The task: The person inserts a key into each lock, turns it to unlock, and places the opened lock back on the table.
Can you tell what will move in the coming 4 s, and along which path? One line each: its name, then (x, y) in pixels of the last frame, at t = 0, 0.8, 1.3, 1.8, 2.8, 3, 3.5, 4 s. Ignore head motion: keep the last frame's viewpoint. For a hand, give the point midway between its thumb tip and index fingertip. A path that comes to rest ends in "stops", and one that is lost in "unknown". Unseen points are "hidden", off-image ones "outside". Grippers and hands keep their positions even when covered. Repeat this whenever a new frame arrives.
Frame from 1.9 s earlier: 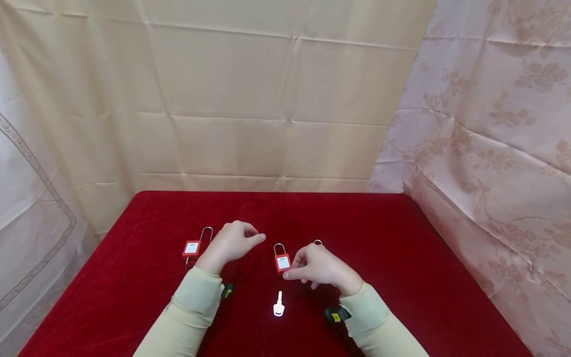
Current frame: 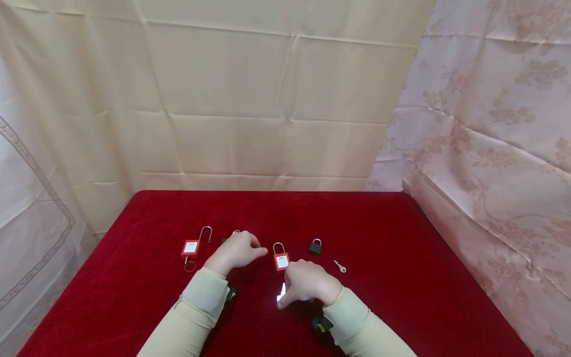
large silver key: (282, 295) (284, 288) (281, 291) (282, 274) (308, 228) (310, 227) (316, 226) (321, 228)
left hand: (265, 252) (265, 253) (264, 253) (265, 247) (265, 233) (270, 236) (278, 247) (277, 256)
right hand: (285, 301) (288, 297) (287, 298) (287, 282) (308, 236) (310, 235) (315, 234) (320, 234)

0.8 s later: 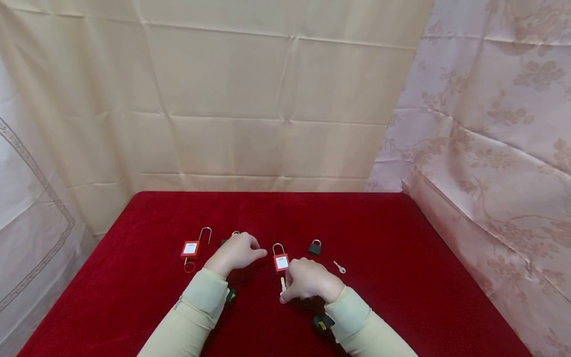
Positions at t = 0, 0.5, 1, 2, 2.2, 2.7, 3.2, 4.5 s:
large silver key: (284, 289) (281, 291) (282, 275) (308, 229) (309, 228) (315, 227) (320, 229) (324, 229)
left hand: (264, 254) (264, 253) (264, 248) (265, 233) (269, 236) (278, 248) (277, 257) (288, 260)
right hand: (287, 297) (287, 299) (287, 283) (308, 236) (309, 236) (314, 235) (319, 235) (324, 235)

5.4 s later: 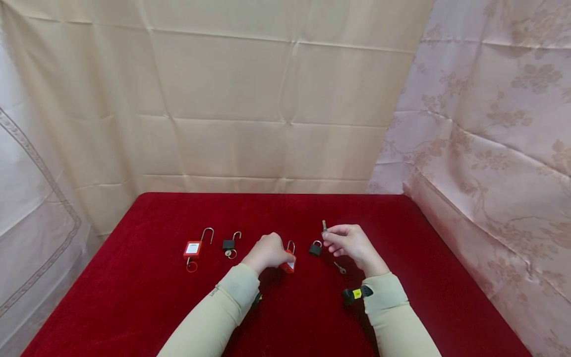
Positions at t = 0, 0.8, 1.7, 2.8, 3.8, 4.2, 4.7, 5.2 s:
red padlock with white label: (288, 262) (287, 248) (278, 232) (277, 231) (276, 230) (276, 230) (279, 232) (280, 232)
large silver key: (325, 230) (323, 227) (322, 222) (305, 232) (277, 258) (278, 258) stops
left hand: (290, 260) (288, 246) (279, 229) (278, 228) (276, 226) (277, 226) (280, 229) (280, 230)
right hand: (324, 235) (323, 235) (319, 230) (304, 242) (277, 269) (278, 269) (279, 266) (279, 264)

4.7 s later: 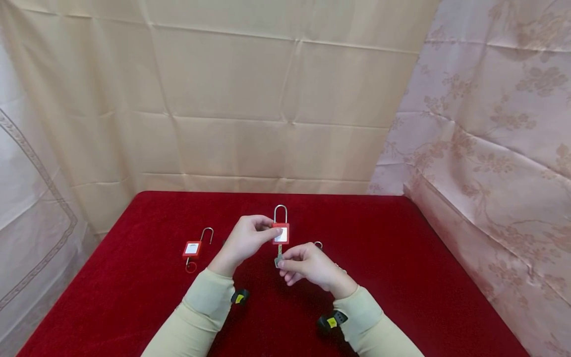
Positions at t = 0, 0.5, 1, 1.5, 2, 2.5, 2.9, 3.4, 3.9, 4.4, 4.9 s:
large silver key: (279, 257) (280, 255) (281, 254) (281, 254) (281, 252) (283, 249) (283, 247) (283, 245) stops
right hand: (280, 267) (280, 265) (280, 263) (281, 261) (281, 257) (283, 252) (283, 250) (284, 249) stops

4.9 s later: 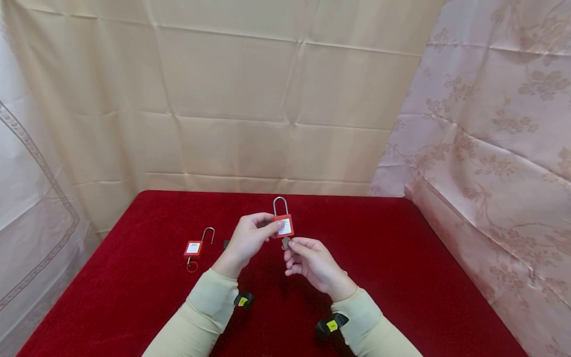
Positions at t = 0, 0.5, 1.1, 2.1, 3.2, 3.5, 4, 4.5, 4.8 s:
red padlock with white label: (284, 226) (286, 227) (286, 227) (282, 225) (295, 239) (300, 246) (303, 253) stops
large silver key: (286, 243) (289, 244) (289, 244) (284, 242) (295, 256) (299, 264) (301, 271) stops
left hand: (283, 222) (284, 223) (285, 223) (281, 222) (294, 235) (299, 243) (302, 250) stops
right hand: (287, 247) (290, 249) (288, 249) (315, 224) (314, 221) (309, 225) stops

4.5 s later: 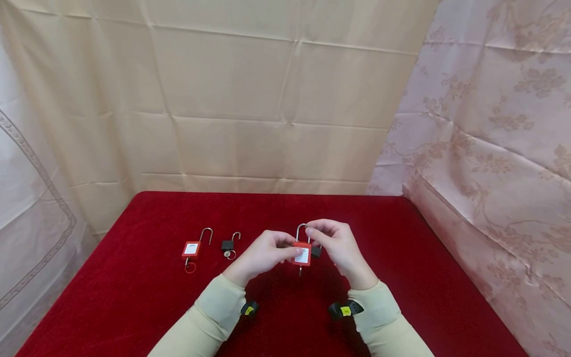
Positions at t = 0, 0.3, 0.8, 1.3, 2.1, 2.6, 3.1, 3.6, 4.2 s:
right hand: (307, 229) (310, 227) (314, 225) stops

